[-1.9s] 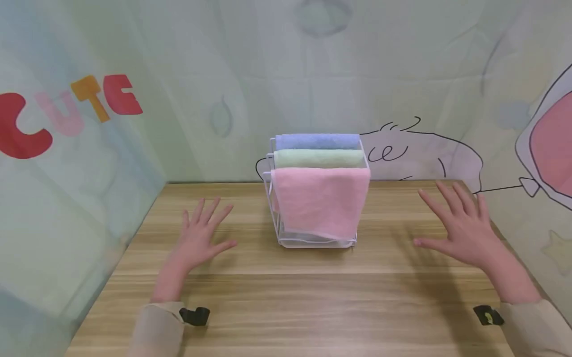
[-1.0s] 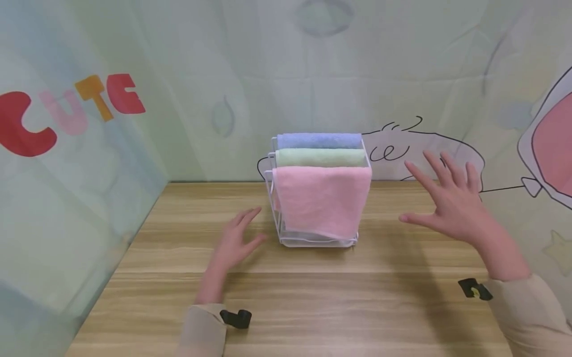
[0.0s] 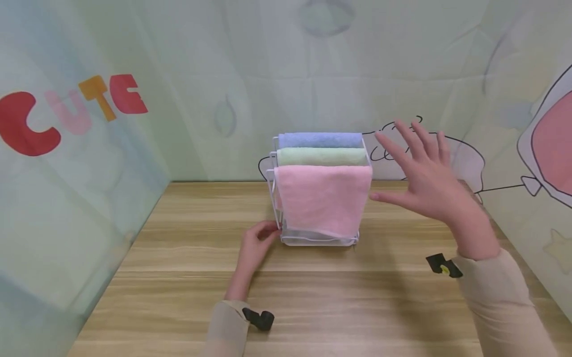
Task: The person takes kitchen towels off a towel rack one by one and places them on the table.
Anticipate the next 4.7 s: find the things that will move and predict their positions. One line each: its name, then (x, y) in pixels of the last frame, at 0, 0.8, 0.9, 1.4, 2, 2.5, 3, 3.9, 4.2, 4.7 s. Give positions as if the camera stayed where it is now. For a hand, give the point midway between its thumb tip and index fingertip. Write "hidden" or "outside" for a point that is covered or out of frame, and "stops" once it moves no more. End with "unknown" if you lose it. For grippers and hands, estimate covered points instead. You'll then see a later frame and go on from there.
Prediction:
right hand: (364, 168) (317, 168) (315, 170) (309, 176) (311, 173) (311, 170) (312, 169) (312, 171) (309, 171) (307, 168)

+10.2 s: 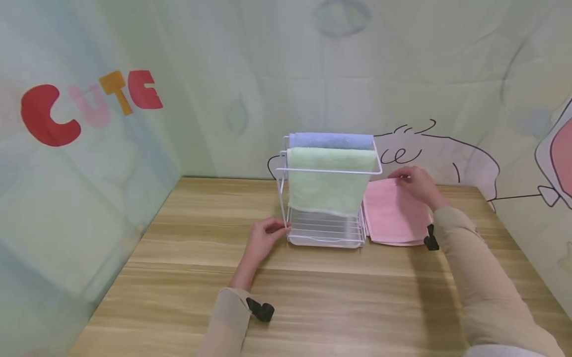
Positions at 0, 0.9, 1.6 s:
right hand: (382, 180) (383, 174) (384, 150)

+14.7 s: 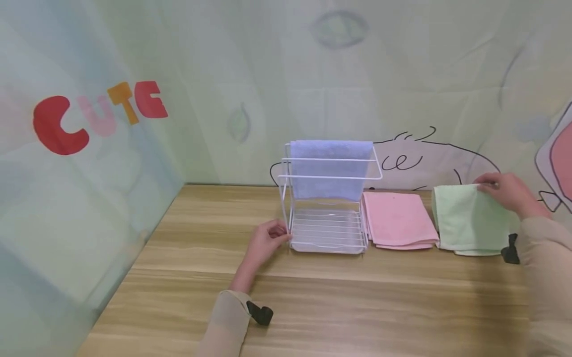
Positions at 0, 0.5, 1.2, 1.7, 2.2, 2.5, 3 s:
right hand: (462, 184) (456, 189) (452, 184) (451, 181) (442, 168) (423, 152) (390, 133)

